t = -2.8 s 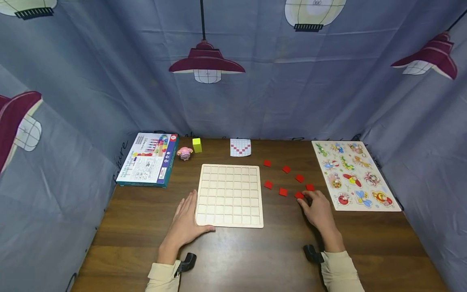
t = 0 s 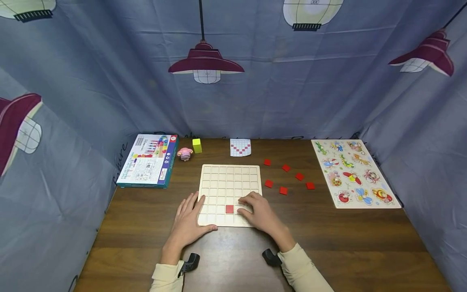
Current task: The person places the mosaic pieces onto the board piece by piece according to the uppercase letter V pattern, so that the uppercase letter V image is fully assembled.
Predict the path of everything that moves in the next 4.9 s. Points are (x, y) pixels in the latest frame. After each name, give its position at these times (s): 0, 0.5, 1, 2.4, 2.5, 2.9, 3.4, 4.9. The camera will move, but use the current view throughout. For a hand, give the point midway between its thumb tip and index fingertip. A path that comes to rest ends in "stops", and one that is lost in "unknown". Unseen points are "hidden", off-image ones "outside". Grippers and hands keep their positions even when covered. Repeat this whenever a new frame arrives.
red square mosaic tile: (283, 191) (283, 191) (284, 190) (232, 199) (229, 200) (223, 200) stops
right hand: (243, 207) (286, 192) (290, 192) (238, 200) (234, 202) (227, 201) (226, 201) (276, 185)

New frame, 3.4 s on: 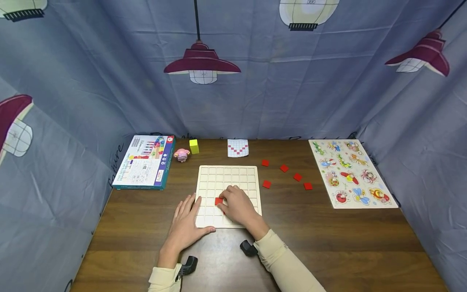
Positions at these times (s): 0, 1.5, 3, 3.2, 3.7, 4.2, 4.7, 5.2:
red square mosaic tile: (267, 184) (267, 184) (259, 181) (248, 182) (215, 193) (211, 193) stops
right hand: (223, 202) (274, 186) (266, 183) (255, 184) (222, 193) (218, 193) stops

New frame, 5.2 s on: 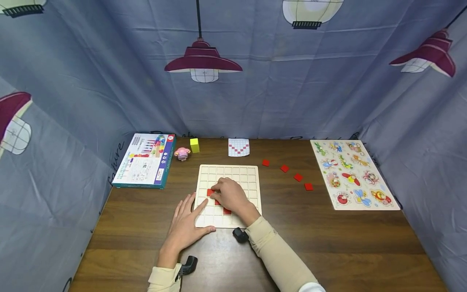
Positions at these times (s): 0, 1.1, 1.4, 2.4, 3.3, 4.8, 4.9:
red square mosaic tile: (309, 187) (309, 187) (305, 187) (303, 188) (227, 182) (203, 184) (203, 184)
right hand: (216, 193) (314, 188) (313, 189) (310, 190) (233, 183) (209, 184) (208, 185)

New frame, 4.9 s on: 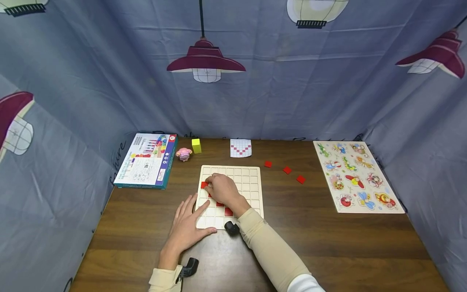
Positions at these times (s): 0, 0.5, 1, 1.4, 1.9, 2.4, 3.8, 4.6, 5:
red square mosaic tile: (301, 179) (301, 179) (301, 179) (301, 179) (301, 179) (300, 180) (240, 203) stops
right hand: (210, 185) (212, 184) (269, 180) (306, 181) (308, 181) (308, 182) (247, 204) (244, 204) (242, 204)

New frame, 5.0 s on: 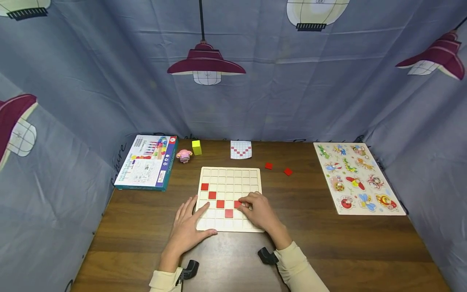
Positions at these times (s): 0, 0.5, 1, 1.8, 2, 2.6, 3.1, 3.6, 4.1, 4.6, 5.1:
red square mosaic tile: (287, 172) (287, 172) (287, 172) (289, 172) (288, 172) (285, 176) (282, 180) (270, 188) (252, 195) (248, 196) (246, 196)
right hand: (243, 206) (258, 195) (294, 175) (296, 172) (295, 173) (293, 178) (289, 181) (276, 190) (258, 196) (253, 197) (252, 198)

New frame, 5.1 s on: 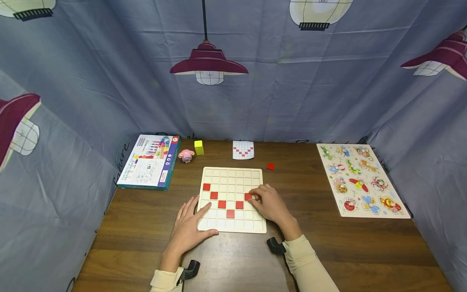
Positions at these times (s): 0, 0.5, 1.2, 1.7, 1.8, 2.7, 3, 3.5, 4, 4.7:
red square mosaic tile: (271, 166) (271, 166) (271, 166) (271, 166) (271, 166) (271, 166) (271, 167) (270, 168) (260, 183) (256, 188)
right hand: (254, 199) (254, 198) (253, 198) (258, 194) (264, 188) (276, 167) (276, 167) (276, 169) (265, 185) (261, 190)

